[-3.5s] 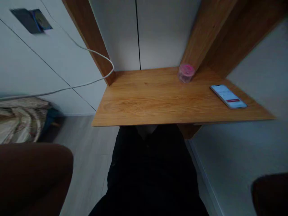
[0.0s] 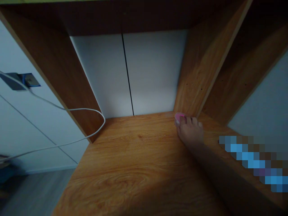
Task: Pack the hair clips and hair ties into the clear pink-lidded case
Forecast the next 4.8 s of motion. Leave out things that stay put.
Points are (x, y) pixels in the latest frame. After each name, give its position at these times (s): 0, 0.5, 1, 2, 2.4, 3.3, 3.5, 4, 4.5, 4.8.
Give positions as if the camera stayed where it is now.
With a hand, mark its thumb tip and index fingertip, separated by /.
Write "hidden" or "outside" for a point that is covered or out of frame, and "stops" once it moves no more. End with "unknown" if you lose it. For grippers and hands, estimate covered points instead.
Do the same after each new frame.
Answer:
clear plastic case with pink handle: (180, 119) (164, 125) (137, 149) (139, 150) (148, 152) (143, 146) (144, 145) (143, 144) (150, 136) (151, 134)
pink oval tray: (180, 116) (163, 122) (136, 145) (138, 145) (148, 151) (144, 146) (144, 145) (140, 145) (115, 137) (114, 139)
small dark ring hair tie: hidden hidden hidden hidden hidden (152, 143) (152, 143) (148, 144) (122, 142) (119, 144)
small pale ring hair tie: hidden hidden hidden hidden (139, 148) (134, 143) (134, 143) (129, 141) (110, 130) (109, 132)
small pale ring hair tie: hidden hidden hidden hidden (146, 153) (139, 147) (139, 147) (134, 146) (112, 136) hidden
small silvery ring hair tie: hidden hidden hidden hidden (149, 146) (144, 143) (144, 142) (140, 142) (117, 135) (115, 137)
right hand: (178, 125)/(180, 119) (167, 131)/(165, 124) (144, 156)/(142, 142) (149, 150)/(143, 140) (158, 142)/(154, 136) (150, 152)/(149, 134) (150, 152)/(150, 134) (149, 160)/(150, 133) (154, 144)/(154, 128) (155, 142)/(154, 127)

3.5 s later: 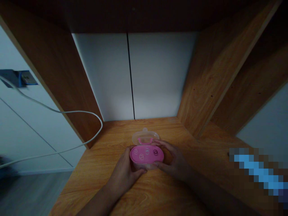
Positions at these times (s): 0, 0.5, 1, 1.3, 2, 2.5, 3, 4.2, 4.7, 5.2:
clear plastic case with pink handle: (147, 154) (146, 153) (153, 143) (155, 141) (154, 141) (154, 141) (154, 142) (155, 142) (154, 140) (149, 143)
pink oval tray: (147, 154) (143, 154) (115, 143) (114, 145) (108, 145) (110, 135) (111, 137) (100, 140) (103, 143) (103, 143)
smartphone: (261, 172) (261, 172) (261, 172) (261, 172) (261, 172) (261, 172) (261, 172) (261, 172) (237, 149) (225, 137)
small dark ring hair tie: (156, 152) (152, 154) (122, 148) (119, 150) (114, 150) (114, 152) stops
small pale ring hair tie: (136, 151) (131, 150) (110, 135) (109, 137) hidden hidden hidden hidden hidden hidden
small pale ring hair tie: (141, 156) (136, 156) (112, 141) hidden hidden hidden hidden hidden hidden hidden
small silvery ring hair tie: (147, 151) (143, 152) (117, 141) (115, 143) hidden hidden hidden hidden hidden hidden
left hand: (145, 169)/(139, 148) (135, 161)/(135, 144) (108, 137)/(116, 132) (106, 137)/(114, 133) (101, 138)/(101, 132) (110, 137)/(109, 132) (114, 138)/(111, 132) (122, 144)/(117, 133) (155, 152)/(143, 127) unknown
right hand: (154, 164)/(154, 142) (153, 173)/(154, 142) (157, 153)/(158, 135) (159, 151)/(158, 134) (158, 151)/(157, 135) stops

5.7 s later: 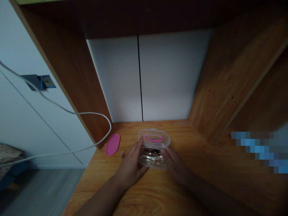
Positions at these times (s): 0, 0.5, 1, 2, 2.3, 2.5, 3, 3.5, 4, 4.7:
clear plastic case with pink handle: (153, 151) (152, 156) (150, 159) (151, 170) (154, 158) (155, 152) (150, 145) (153, 144) (152, 140) (152, 140)
left hand: (147, 164)/(142, 137) (148, 170)/(142, 143) (146, 170)/(144, 143) (146, 188)/(145, 150) (142, 170)/(143, 145) (145, 169)/(144, 146) (143, 160)/(142, 143) (142, 159)/(141, 142) (142, 160)/(141, 142) (145, 177)/(147, 173)
right hand: (161, 150)/(154, 143) (160, 158)/(153, 145) (158, 166)/(152, 150) (164, 181)/(153, 159) (165, 167)/(157, 150) (165, 152)/(160, 142) (155, 159)/(159, 141) (159, 152)/(162, 137) (161, 151)/(162, 135) (151, 202)/(153, 183)

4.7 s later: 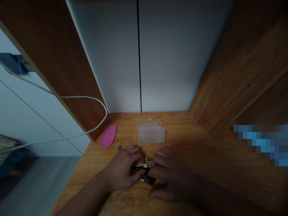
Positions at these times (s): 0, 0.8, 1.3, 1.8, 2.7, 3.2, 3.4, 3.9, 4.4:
black rectangular hair clip: (140, 169) (145, 163) (138, 141) (145, 144) (144, 149) (143, 152) (142, 150) (137, 143) (150, 154)
black teardrop hair clip: (149, 179) (146, 169) (147, 161) (159, 152) (153, 157) (159, 153) (159, 155) (155, 154) (154, 151)
left hand: (143, 171)/(144, 166) (142, 164)/(139, 167) (135, 145)/(137, 147) (145, 150)/(143, 151) (147, 157)/(141, 159) (147, 155)/(145, 153) (146, 153)/(146, 156) (140, 147)/(142, 146) (149, 158)/(157, 152)
right hand: (148, 197)/(151, 177) (153, 171)/(151, 171) (154, 166)/(153, 165) (161, 149)/(159, 142) (156, 158)/(154, 156) (161, 149)/(156, 141) (161, 146)/(155, 141) (159, 149)/(158, 147) (158, 152)/(159, 150)

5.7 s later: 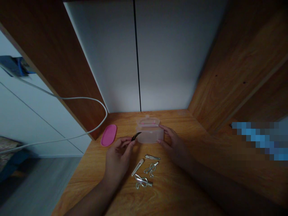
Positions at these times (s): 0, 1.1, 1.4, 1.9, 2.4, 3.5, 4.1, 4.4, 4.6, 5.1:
black rectangular hair clip: (136, 136) (145, 139) stops
pale gold slotted hair clip: (138, 167) (138, 167) (138, 167) (139, 164) (140, 161) (145, 148) (143, 151) (144, 147) (143, 147) (143, 154)
pale gold slotted hair clip: (153, 157) (153, 157) (153, 157) (147, 157) (148, 156) (155, 150) (156, 152) (160, 152) (160, 151) (158, 156)
left hand: (135, 141)/(134, 140) (137, 144)/(140, 138) (138, 145)/(141, 139) (140, 156)/(137, 156) (141, 161)/(138, 162) (148, 156)/(145, 146) (150, 159)/(143, 151) (149, 154)/(146, 150) (148, 151)/(147, 150) (147, 149)/(148, 158)
right hand: (159, 139)/(159, 126) (159, 144)/(160, 139) (160, 144)/(159, 135) (153, 166)/(147, 162) (152, 165)/(147, 163) (155, 154)/(154, 141) (154, 159)/(155, 147) (154, 161)/(155, 154) (154, 160)/(155, 149) (156, 152)/(152, 146)

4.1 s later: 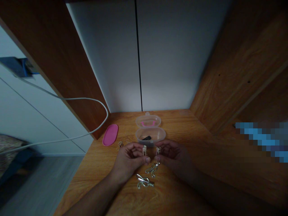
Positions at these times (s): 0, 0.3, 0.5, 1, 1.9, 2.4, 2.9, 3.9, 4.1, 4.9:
pale gold slotted hair clip: (144, 151) (146, 147) (145, 147) (144, 154) (147, 151) (150, 158) (152, 161) (153, 161) (155, 157) (157, 138)
pale gold slotted hair clip: (158, 152) (162, 152) (161, 151) (159, 156) (160, 156) (162, 159) (161, 160) (156, 161) (158, 157) (158, 138)
left hand: (151, 159)/(145, 151) (150, 154)/(147, 150) (150, 151)/(149, 150) (149, 149)/(149, 158) (151, 154)/(148, 156) (155, 164)/(144, 160) (156, 167)/(146, 164) (153, 163)/(147, 164) (152, 161)/(148, 156) (142, 150)/(144, 150)
right hand: (155, 159)/(156, 146) (155, 161)/(157, 154) (156, 160)/(157, 149) (157, 152)/(153, 146) (155, 165)/(161, 156) (155, 169)/(166, 160) (154, 165)/(163, 162) (152, 166)/(149, 157) (155, 161)/(152, 155) (162, 142)/(157, 137)

